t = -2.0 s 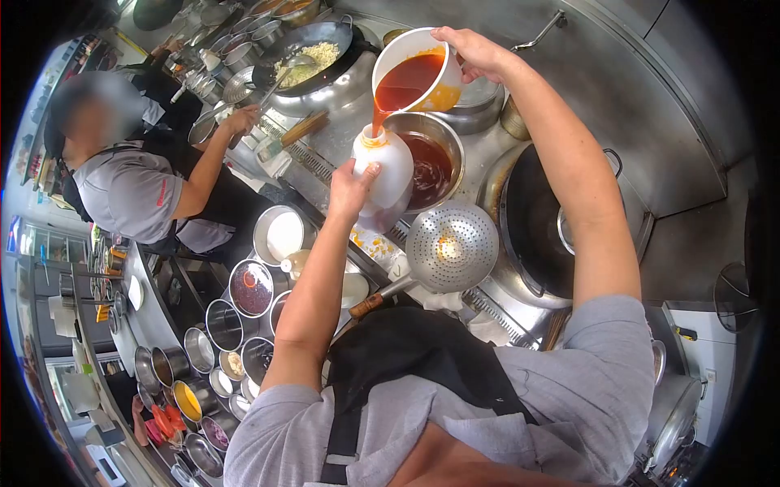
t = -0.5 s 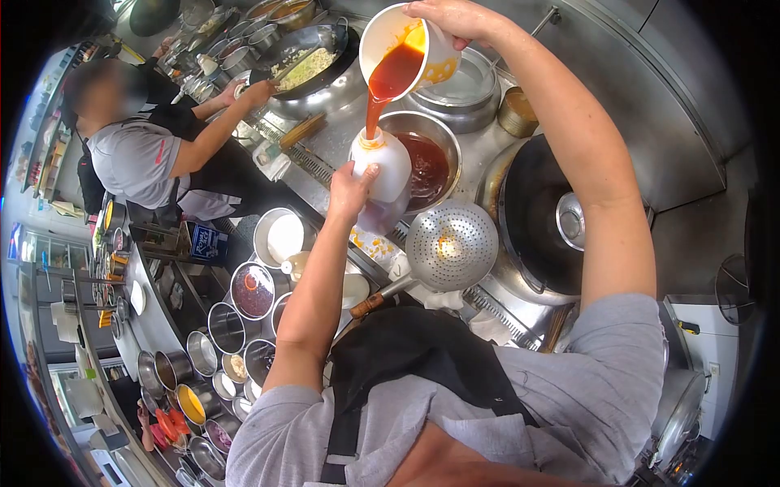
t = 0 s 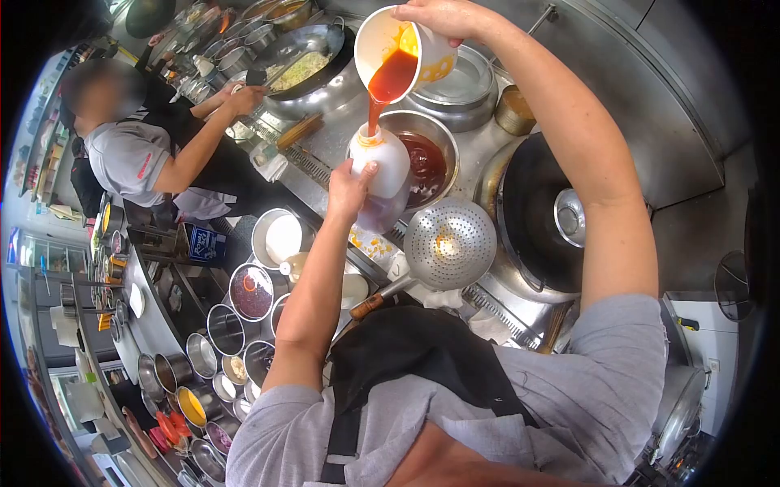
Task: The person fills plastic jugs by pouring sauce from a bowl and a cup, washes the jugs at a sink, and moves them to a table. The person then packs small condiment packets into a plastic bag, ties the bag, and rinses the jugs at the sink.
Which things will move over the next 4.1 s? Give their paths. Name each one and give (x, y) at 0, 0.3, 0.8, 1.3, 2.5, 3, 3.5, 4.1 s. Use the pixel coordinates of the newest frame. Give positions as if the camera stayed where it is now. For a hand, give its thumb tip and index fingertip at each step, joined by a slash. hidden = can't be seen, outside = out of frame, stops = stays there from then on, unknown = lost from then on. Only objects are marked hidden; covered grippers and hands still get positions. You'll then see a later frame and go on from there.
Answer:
plastic jug of red sauce: (380, 178) (380, 177) (380, 178) (384, 178) (350, 181) (355, 187) (365, 179) (374, 180)
white paper cup: (403, 54) (398, 56) (386, 71) (375, 90) (414, 158) (403, 124) (411, 65) (401, 65)
left hand: (378, 167)/(369, 169) (377, 162)/(371, 168) (376, 163)/(371, 171) (379, 161)/(374, 169) (338, 169)/(335, 175) (343, 173)/(341, 175) (357, 163)/(352, 169) (371, 164)/(363, 166)
right hand: (393, 13)/(411, 26) (386, 17)/(404, 23) (369, 36)/(389, 35) (350, 74)/(368, 53) (406, 178)/(426, 153) (429, 118)/(424, 121) (440, 31)/(433, 55) (407, 22)/(408, 39)

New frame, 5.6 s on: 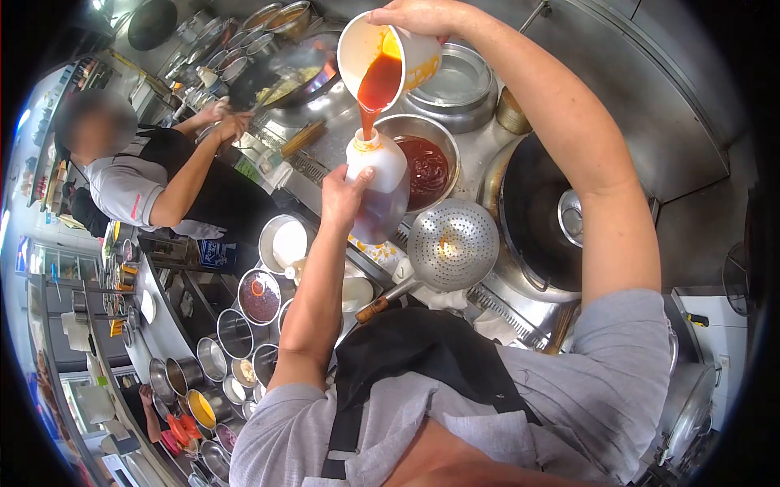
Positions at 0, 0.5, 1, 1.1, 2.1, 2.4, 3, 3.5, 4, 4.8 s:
plastic jug of red sauce: (379, 186) (381, 190) (380, 191) (379, 191) (360, 199) (352, 206) (355, 210) (367, 200) (372, 201) (374, 192)
white paper cup: (386, 58) (381, 69) (369, 81) (367, 84) (417, 139) (419, 152) (396, 143) (393, 74) (368, 80) (364, 69)
left hand: (373, 168)/(368, 173) (376, 172)/(371, 179) (373, 174)/(368, 179) (373, 175)/(368, 179) (350, 189)/(347, 192) (340, 195)/(338, 198) (344, 199)/(341, 203) (360, 188)/(356, 189) (364, 183)/(360, 189) (367, 174)/(364, 179)
right hand: (369, 18)/(381, 28) (358, 31)/(378, 33) (341, 58)/(361, 47) (340, 61)/(362, 51) (417, 158)/(425, 123) (421, 176)/(423, 142) (414, 132)/(415, 133) (403, 36)/(404, 54) (351, 40)/(361, 47) (338, 29)/(352, 37)

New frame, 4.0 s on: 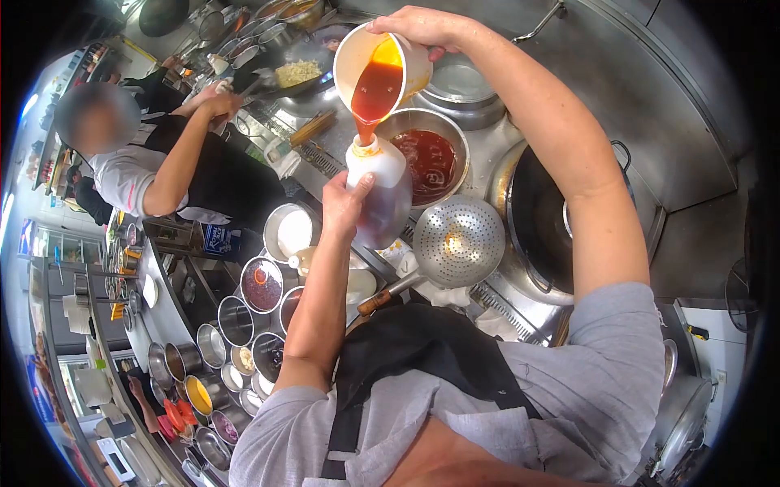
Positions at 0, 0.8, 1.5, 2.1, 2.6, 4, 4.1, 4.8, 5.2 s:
plastic jug of red sauce: (380, 192) (383, 184) (385, 185) (387, 182) (393, 174) stops
white paper cup: (381, 71) (378, 60) (360, 81) (389, 74) (437, 129) (403, 56) (401, 56) (395, 50) (391, 57)
left hand: (373, 174)/(369, 180) (377, 165)/(373, 171) (378, 166)/(374, 175) (381, 167)/(377, 173) (382, 165)/(378, 168) (386, 157)/(380, 161) stops
right hand: (366, 31)/(375, 38) (353, 18)/(367, 28) (328, 70)/(348, 53) (392, 36)/(396, 26) (433, 157)/(435, 125) (396, 22)/(399, 29) (393, 23)/(397, 28) (379, 16)/(389, 25) (370, 26)/(381, 29)

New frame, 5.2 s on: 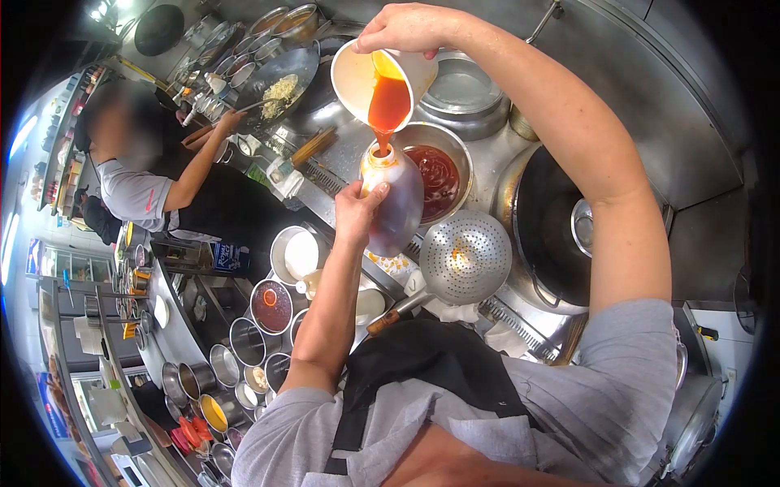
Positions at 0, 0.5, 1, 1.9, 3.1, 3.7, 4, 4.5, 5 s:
plastic jug of red sauce: (392, 200) (393, 201) (395, 205) (382, 204) (534, 318) outside outside outside hidden
white paper cup: (383, 83) (382, 91) (403, 100) (460, 175) (469, 396) hidden hidden hidden hidden
left hand: (387, 184)/(382, 191) (388, 187)/(383, 195) (386, 191)/(382, 199) (384, 194)/(383, 197) (564, 357)/(538, 353) outside unknown
right hand: (357, 50)/(370, 51) (355, 62)/(360, 53) (412, 67)/(415, 71) (456, 187)/(485, 175) (497, 450)/(506, 449) outside outside outside outside

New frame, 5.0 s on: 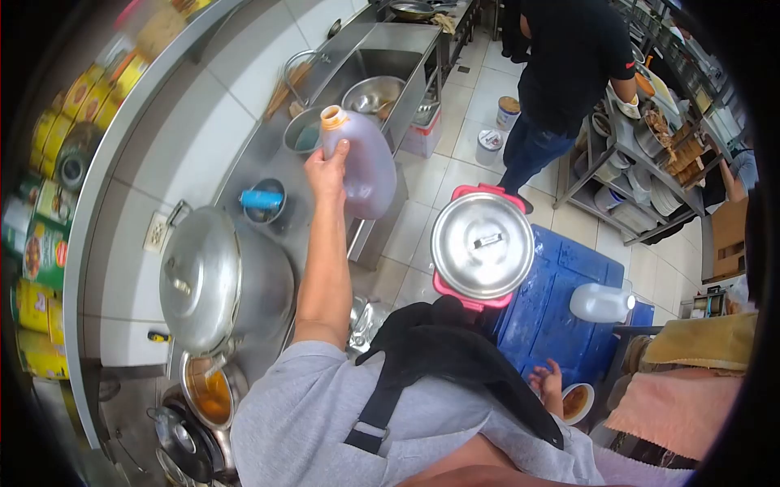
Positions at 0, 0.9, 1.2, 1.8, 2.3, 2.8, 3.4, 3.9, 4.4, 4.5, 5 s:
plastic jug of red sauce: (360, 163) (356, 114) (355, 116) (349, 120) stops
empty white plastic jug: (600, 303) (600, 303) (600, 303) (600, 303) (600, 303) (600, 303) (600, 303) (600, 303) (590, 302) (588, 305) (575, 329)
white jug cap: (631, 302) (631, 302) (631, 302) (631, 302) (631, 302) (631, 302) (631, 302) (631, 302) (621, 303) (617, 311) (631, 353)
left hand: (347, 140)/(343, 148) (337, 89)/(335, 94) (331, 93)/(331, 98) (316, 87)/(313, 87) (353, 65)/(354, 65) (346, 113)/(342, 113) (378, 160)/(377, 158) (389, 194)/(387, 188) (424, 232)/(424, 222) (476, 259)/(480, 248) (612, 346)/(620, 341)
right hand: (541, 371)/(546, 360) (524, 212)/(532, 204) (502, 205)/(508, 201) (500, 270)/(506, 268) (491, 293)/(500, 290) (485, 325)/(495, 323) (481, 360)/(495, 362) (626, 314)/(645, 311) (617, 311)/(626, 313) (614, 317)/(621, 319) (632, 362)/(632, 366)

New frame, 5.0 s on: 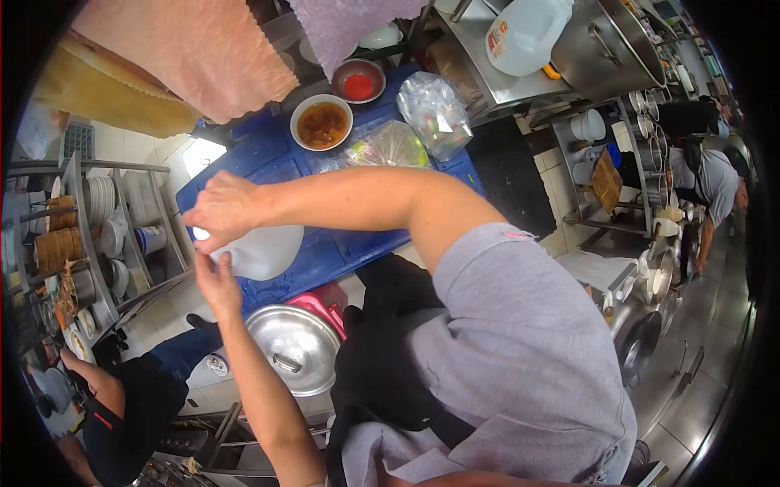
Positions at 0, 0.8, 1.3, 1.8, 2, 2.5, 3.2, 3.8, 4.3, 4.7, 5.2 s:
plastic jug of red sauce: outside outside outside outside outside outside outside outside outside (277, 486) (299, 475)
empty white plastic jug: (258, 247) (284, 240) (286, 206) (270, 176) (270, 176) (270, 176) (270, 176) hidden hidden hidden hidden
white jug cap: (201, 231) (254, 237) (306, 231) (254, 349) (256, 447) outside outside outside outside outside outside
left hand: (224, 252)/(211, 244) (262, 266)/(247, 261) (268, 250)/(251, 249) (272, 451)/(263, 457) outside outside outside outside outside outside outside
right hand: (204, 244)/(207, 220) (268, 249)/(253, 249) (308, 247)/(292, 227) (261, 364)/(244, 360) (266, 456)/(253, 462) outside outside outside outside outside outside

